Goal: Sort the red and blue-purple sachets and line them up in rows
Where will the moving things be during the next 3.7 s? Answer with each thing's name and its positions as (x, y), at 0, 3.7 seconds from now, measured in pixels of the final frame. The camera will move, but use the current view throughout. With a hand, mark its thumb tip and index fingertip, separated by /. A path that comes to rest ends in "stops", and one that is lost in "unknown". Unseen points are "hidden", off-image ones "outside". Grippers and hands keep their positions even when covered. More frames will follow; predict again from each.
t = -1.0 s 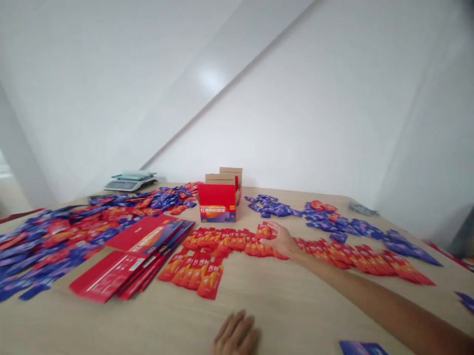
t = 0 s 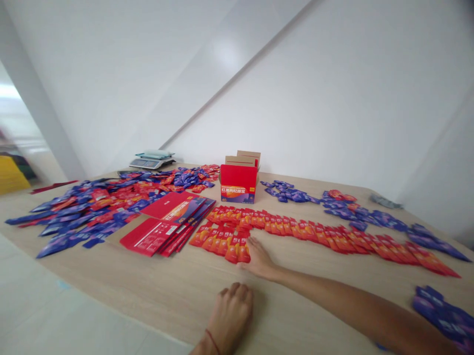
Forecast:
left hand: (247, 304)/(250, 305) (263, 317)/(274, 312)
right hand: (240, 267)/(246, 239) (261, 243)/(272, 212)

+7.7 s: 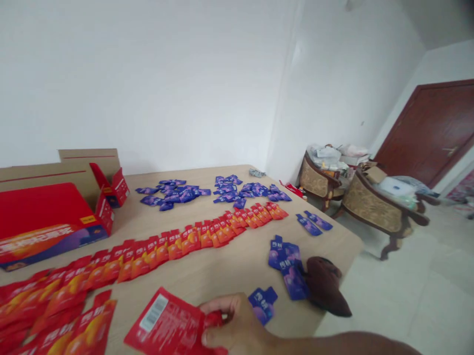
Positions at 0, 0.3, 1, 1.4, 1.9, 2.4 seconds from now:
red sachet: (169, 324) outside outside outside hidden hidden
red sachet: hidden outside outside (158, 320) outside (88, 354)
red sachet: hidden hidden outside (150, 354) outside (162, 310)
right hand: (196, 348)/(200, 312) outside (193, 342)/(202, 305) (183, 314)/(190, 288) (153, 340)/(150, 310) (186, 281)/(187, 254)

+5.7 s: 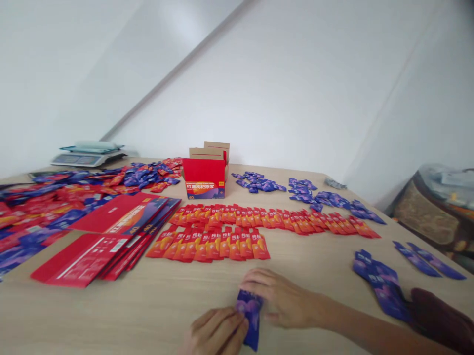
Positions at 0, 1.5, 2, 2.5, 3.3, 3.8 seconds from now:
blue-purple sachet: (250, 315) (141, 282) stops
blue-purple sachet: (364, 264) (364, 264) (368, 264) (340, 239) (150, 291) (150, 289)
right hand: (270, 324)/(241, 295) (385, 267)/(375, 254) (368, 278)/(356, 242) (349, 252)/(336, 235) (142, 321)/(145, 296) (137, 316)/(141, 296)

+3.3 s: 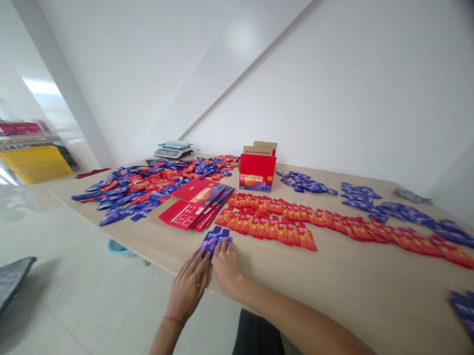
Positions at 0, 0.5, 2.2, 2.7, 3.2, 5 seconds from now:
blue-purple sachet: hidden hidden (464, 295) (438, 274) (390, 298) (230, 242)
blue-purple sachet: hidden hidden outside (467, 296) (420, 319) hidden
right hand: (217, 258)/(217, 244) (215, 253)/(215, 243) outside/(446, 278) (458, 308)/(435, 273) (383, 346)/(387, 302) unknown

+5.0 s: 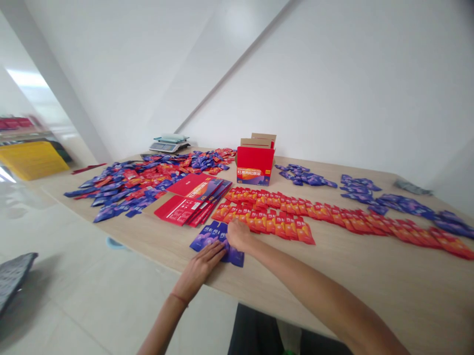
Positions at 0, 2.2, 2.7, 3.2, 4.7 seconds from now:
blue-purple sachet: hidden outside (471, 271) (378, 259) (244, 249)
blue-purple sachet: hidden outside outside (403, 266) (259, 263)

